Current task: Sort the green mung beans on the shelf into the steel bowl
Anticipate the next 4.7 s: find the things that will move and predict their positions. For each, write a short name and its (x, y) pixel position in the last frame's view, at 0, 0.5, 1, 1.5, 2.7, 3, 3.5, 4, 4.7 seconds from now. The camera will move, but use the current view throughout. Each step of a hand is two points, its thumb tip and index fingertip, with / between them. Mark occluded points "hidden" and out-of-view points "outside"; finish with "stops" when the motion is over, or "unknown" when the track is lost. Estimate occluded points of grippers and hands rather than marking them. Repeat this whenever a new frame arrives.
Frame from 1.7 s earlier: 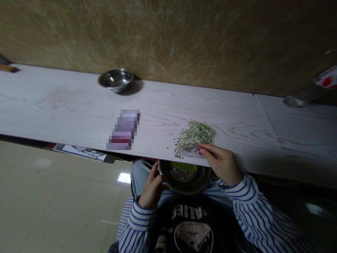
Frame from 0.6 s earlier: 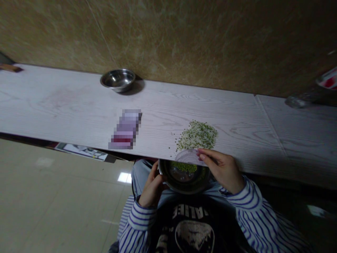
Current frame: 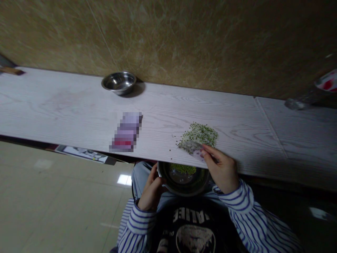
clear plastic protractor: (193, 148) (192, 138) (172, 120) (164, 143) (190, 148) (193, 149) (197, 154) (197, 155) (199, 156)
right hand: (203, 152)/(200, 146) (201, 142)/(198, 136) (178, 118)/(174, 115) (171, 136)/(164, 136) (203, 149)/(197, 144) (204, 151)/(200, 146) (207, 156)/(202, 150) (207, 157)/(202, 151) (210, 158)/(206, 153)

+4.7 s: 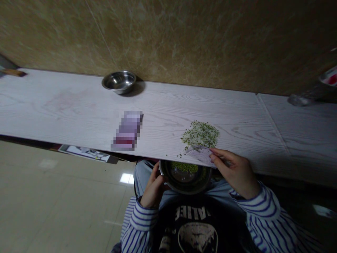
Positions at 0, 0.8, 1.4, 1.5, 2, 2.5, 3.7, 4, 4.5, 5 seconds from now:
large steel bowl: (186, 174) (181, 171) (171, 172) (176, 176) (184, 180) (186, 183) (182, 178) (185, 175) (194, 176) (196, 176)
clear plastic protractor: (201, 154) (184, 154) (180, 158) (186, 155) (214, 150) (225, 152) (187, 148) (198, 141) (205, 133) (208, 125)
left hand: (167, 177)/(165, 160) (163, 176)/(159, 160) (155, 178)/(151, 162) (158, 178)/(154, 163) (169, 186)/(164, 170) (168, 185)/(163, 170) (167, 182)/(161, 168) (170, 175)/(164, 163) (183, 175)/(175, 165) (182, 175)/(174, 164)
right hand: (212, 156)/(207, 151) (196, 154)/(191, 149) (192, 157)/(185, 153) (198, 155)/(192, 150) (223, 154)/(220, 148) (233, 155)/(231, 149) (197, 151)/(188, 143) (207, 145)/(199, 137) (213, 135)/(204, 130) (218, 126)/(211, 120)

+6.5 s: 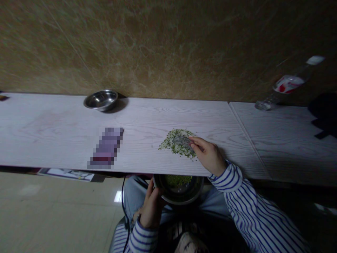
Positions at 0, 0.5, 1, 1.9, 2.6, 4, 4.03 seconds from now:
clear plastic protractor: (183, 141) (186, 146) (182, 154) (188, 159) (193, 164) (189, 163) (189, 163)
right hand: (192, 144)/(186, 139) (196, 149)/(190, 143) (194, 156)/(186, 151) (200, 161)/(193, 155) (205, 166)/(198, 160) (201, 165)/(196, 159) (201, 165)/(196, 159)

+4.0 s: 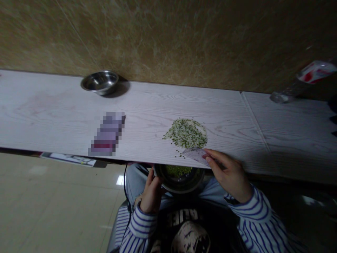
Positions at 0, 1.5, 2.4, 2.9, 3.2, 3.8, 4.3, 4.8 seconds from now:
large steel bowl: (179, 174) (176, 173) (172, 173) (170, 173) (170, 174) (174, 175) stops
clear plastic protractor: (195, 155) (194, 140) (174, 141) (159, 141) (164, 145) (175, 143) (191, 147) (192, 151)
left hand: (164, 176)/(160, 163) (160, 176)/(157, 162) (157, 177)/(153, 163) (155, 178)/(151, 165) (155, 177)/(152, 164) (158, 177)/(155, 163) stops
right hand: (209, 158)/(203, 151) (205, 144)/(199, 136) (185, 138)/(177, 135) (167, 135)/(157, 134) (172, 139)/(163, 139) (185, 137)/(175, 134) (204, 149)/(196, 143) (204, 153)/(197, 146)

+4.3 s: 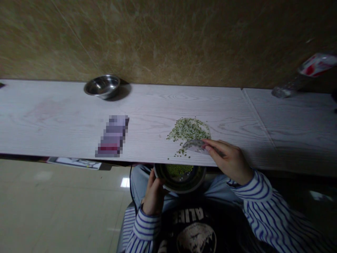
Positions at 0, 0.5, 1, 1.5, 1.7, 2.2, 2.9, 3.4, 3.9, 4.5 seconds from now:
clear plastic protractor: (195, 146) (197, 149) (197, 152) (195, 152) (194, 153) (191, 151) (177, 155) (193, 153) (191, 146) (207, 135)
left hand: (165, 177)/(161, 163) (165, 178)/(160, 163) (166, 178)/(162, 163) (167, 178)/(162, 163) (166, 179)/(162, 164) (164, 179)/(160, 164) (163, 181)/(158, 166) (162, 184)/(158, 169) (161, 180)/(157, 167) (165, 180)/(161, 166)
right hand: (208, 147)/(200, 141) (208, 151)/(201, 145) (209, 153)/(203, 146) (208, 155)/(201, 148) (205, 154)/(198, 147) (201, 153)/(195, 145) (190, 154)/(182, 148) (203, 155)/(199, 148) (201, 149)/(194, 141) (215, 139)/(211, 132)

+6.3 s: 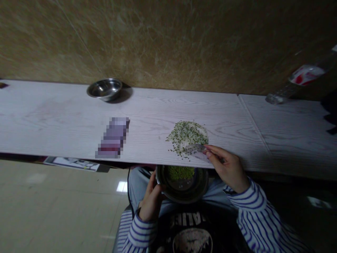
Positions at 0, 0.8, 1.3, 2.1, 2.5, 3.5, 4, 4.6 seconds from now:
clear plastic protractor: (197, 151) (196, 150) (190, 150) (186, 147) (183, 151) (191, 147) (192, 144) (185, 142)
right hand: (207, 154)/(202, 147) (206, 153)/(201, 146) (200, 153)/(195, 146) (196, 150)/(190, 143) (194, 153)/(188, 146) (200, 151)/(195, 144) (200, 148)/(197, 141) (194, 145)/(189, 139)

